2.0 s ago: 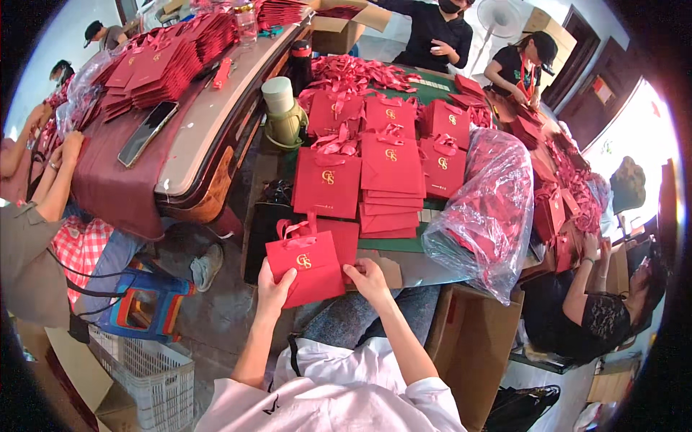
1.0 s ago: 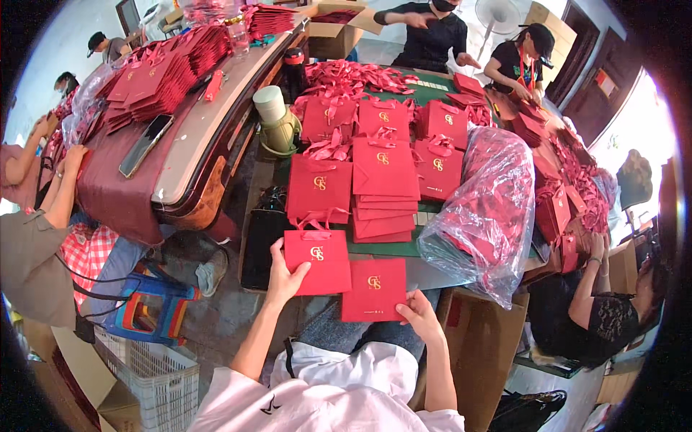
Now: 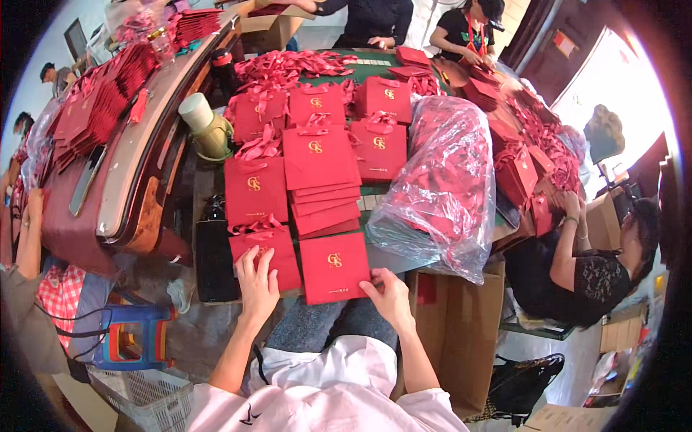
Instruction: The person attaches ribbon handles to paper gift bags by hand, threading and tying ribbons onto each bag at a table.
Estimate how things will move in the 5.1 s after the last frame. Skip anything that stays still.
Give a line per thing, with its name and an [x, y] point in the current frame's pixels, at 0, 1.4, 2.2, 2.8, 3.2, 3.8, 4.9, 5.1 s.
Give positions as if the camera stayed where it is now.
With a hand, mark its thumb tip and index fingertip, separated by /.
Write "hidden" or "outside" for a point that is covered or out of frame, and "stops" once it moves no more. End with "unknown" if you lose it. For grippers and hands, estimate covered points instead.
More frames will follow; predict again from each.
red satin ribbon: hidden hidden [440, 259] [440, 255] [379, 260] [368, 264] [227, 361] [244, 381]
left hand: [274, 272]/[271, 251] [337, 284]/[343, 275] [337, 287]/[344, 278] [342, 290]/[349, 283] [342, 275]/[355, 279] [330, 271]/[343, 267] [225, 365]/[223, 360] [244, 383]/[242, 378]
right hand: [364, 283]/[374, 274] [418, 236]/[420, 234] [430, 267]/[435, 257] [436, 265]/[439, 263] [364, 276]/[368, 273] [354, 277]/[361, 274] [238, 352]/[231, 346] [269, 333]/[265, 329]

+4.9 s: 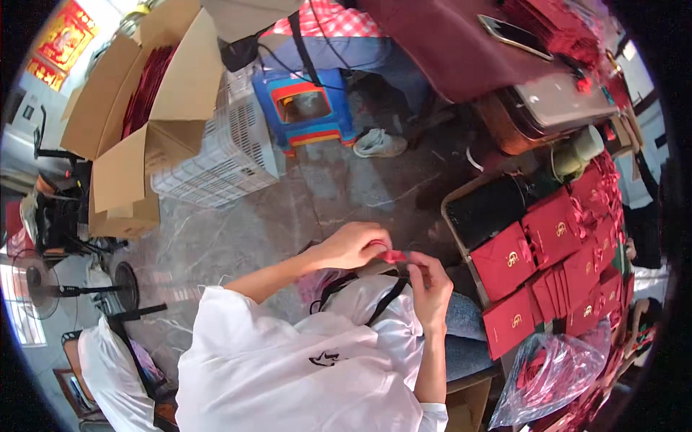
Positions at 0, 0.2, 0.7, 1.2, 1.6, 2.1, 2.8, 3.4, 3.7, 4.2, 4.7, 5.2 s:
red satin ribbon: [391, 255] [333, 253] [320, 275] hidden hidden hidden hidden hidden hidden hidden hidden hidden
red satin ribbon: hidden hidden hidden hidden hidden hidden [525, 380] [491, 387] [488, 392] [500, 377] [508, 328] [519, 325]
left hand: [384, 253]/[387, 248] [331, 254]/[336, 250] [315, 280]/[310, 276] [329, 285]/[331, 275] [328, 278]/[331, 272] [420, 259]/[427, 260] [502, 365]/[513, 366] [473, 382]/[483, 384] [473, 367]/[481, 371] [511, 319]/[520, 316] [503, 322]/[522, 305] [506, 322]/[522, 313]
right hand: [413, 266]/[415, 256] [433, 283]/[433, 278] [460, 320]/[459, 317] [451, 325]/[452, 321] [494, 363]/[497, 361] [514, 358]/[517, 359] [524, 382]/[528, 378] [509, 398]/[512, 396] [517, 391]/[518, 388] [522, 370]/[523, 366] [510, 330]/[513, 330] [516, 330]/[519, 330]

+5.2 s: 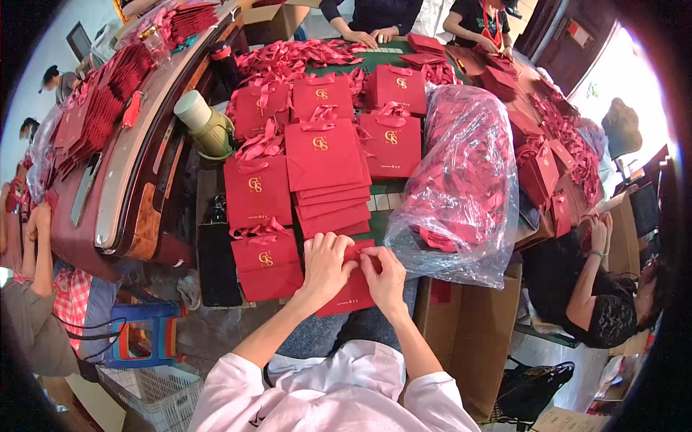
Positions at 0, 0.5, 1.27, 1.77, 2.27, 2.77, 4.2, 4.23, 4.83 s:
red satin ribbon: [361, 252] [365, 256] [372, 251] [376, 258] [370, 257] [372, 256] [379, 283] [377, 283] [363, 257]
left hand: [354, 264]/[348, 244] [354, 256]/[355, 250] [367, 251]/[361, 243] [371, 263]/[369, 258] [366, 264]/[363, 261] [365, 269]/[360, 264] [336, 307]/[342, 302] [334, 303]/[340, 298] [320, 259]/[320, 246]
right hand: [366, 257]/[368, 252] [365, 256]/[370, 254] [376, 256]/[378, 249] [379, 249]/[376, 247] [370, 251]/[368, 251] [388, 233]/[387, 237] [389, 276]/[393, 279] [391, 276]/[396, 277] [341, 281]/[345, 274]

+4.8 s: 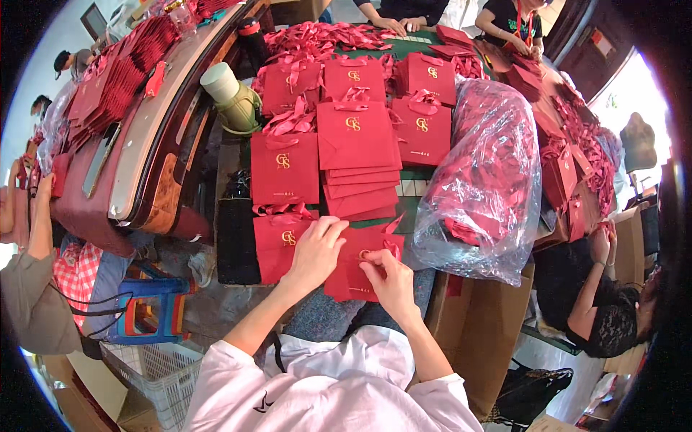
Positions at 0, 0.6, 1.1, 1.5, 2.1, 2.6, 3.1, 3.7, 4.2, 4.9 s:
red gift bag with gold logo: [357, 262] [361, 268] [360, 268] [364, 271] [364, 271] [366, 272] [364, 276] stops
red satin ribbon: [389, 242] [394, 245] [394, 248] [383, 244] [386, 243] [375, 255] [367, 260] [376, 265] stops
left hand: [345, 242]/[346, 229] [351, 255]/[352, 240] [351, 248]/[349, 244] [352, 249]/[352, 246] [354, 254]/[355, 251] [358, 256]/[352, 247] [363, 268]/[363, 265] [351, 244]/[344, 240] [362, 236]/[350, 234] [365, 238]/[363, 234]
right hand: [365, 265]/[370, 258] [365, 256]/[372, 256] [363, 258]/[369, 259] [358, 260]/[366, 261] [361, 259]/[368, 263] [374, 259]/[377, 250] [371, 256]/[369, 253] [413, 227]/[415, 232] [400, 232]/[403, 233] [373, 237]/[374, 233]

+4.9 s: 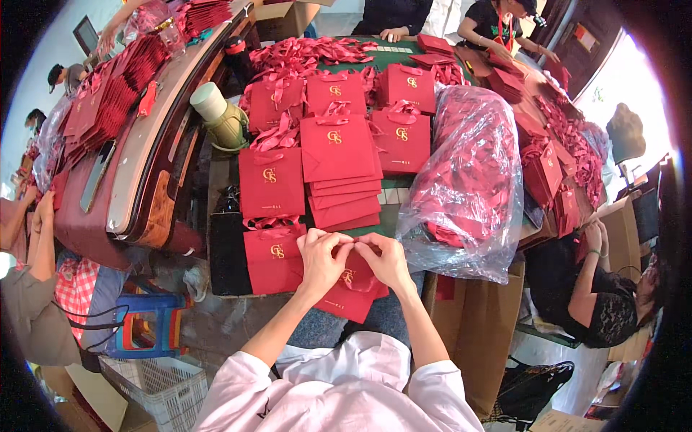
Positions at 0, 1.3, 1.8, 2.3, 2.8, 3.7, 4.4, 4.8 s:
red gift bag with gold logo: [348, 285] [351, 294] [350, 269] stops
red satin ribbon: [360, 276] [384, 244] [363, 226] [356, 222] stops
red satin ribbon: hidden hidden hidden hidden [432, 229] [437, 231] [391, 268] [373, 279]
left hand: [351, 247]/[349, 242] [341, 280]/[331, 260] [358, 297]/[348, 263] [362, 288]/[363, 268] [359, 286]/[361, 270] [368, 283]/[371, 269] [366, 265]/[372, 257] [339, 254]/[342, 245]
right hand: [359, 245]/[359, 241] [405, 220]/[400, 229] [352, 251]/[359, 232] [412, 243]/[421, 237] [428, 235]/[435, 239] [438, 237]/[441, 236] [371, 303]/[364, 295] [409, 263]/[414, 269]

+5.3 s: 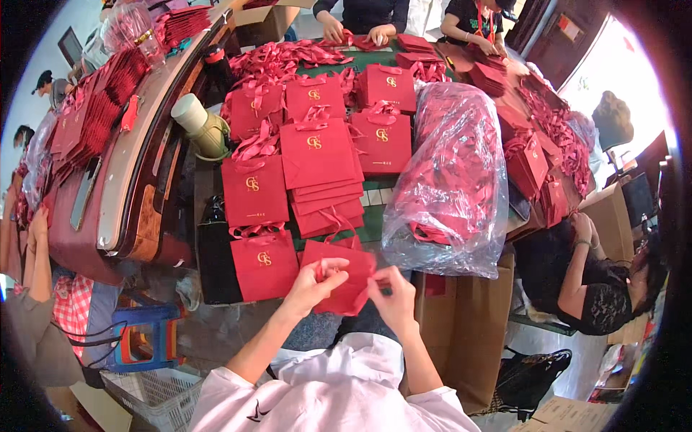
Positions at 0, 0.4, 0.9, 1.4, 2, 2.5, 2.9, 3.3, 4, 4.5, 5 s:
red satin ribbon: [362, 292] [348, 286] [356, 288] [344, 291] [345, 276] [359, 283] [360, 273] [362, 281] [357, 271] [357, 248] [346, 265]
left hand: [345, 275]/[347, 266] [349, 282]/[351, 277] [340, 264]/[341, 244] [335, 266]/[336, 255] [340, 274]/[350, 257] [359, 271]/[350, 260] [357, 275]/[353, 268] [355, 283]/[358, 276] [349, 275]/[350, 268] [343, 266]/[346, 255] [335, 253]/[339, 244]
right hand: [371, 281]/[376, 279] [352, 285]/[357, 277] [371, 269]/[371, 265] [358, 268]/[361, 265] [357, 263]/[362, 260] [366, 256]/[367, 253] [367, 263]/[364, 256] [366, 267]/[359, 260] [363, 263]/[358, 257] [373, 231]/[371, 230] [363, 298]/[368, 274]

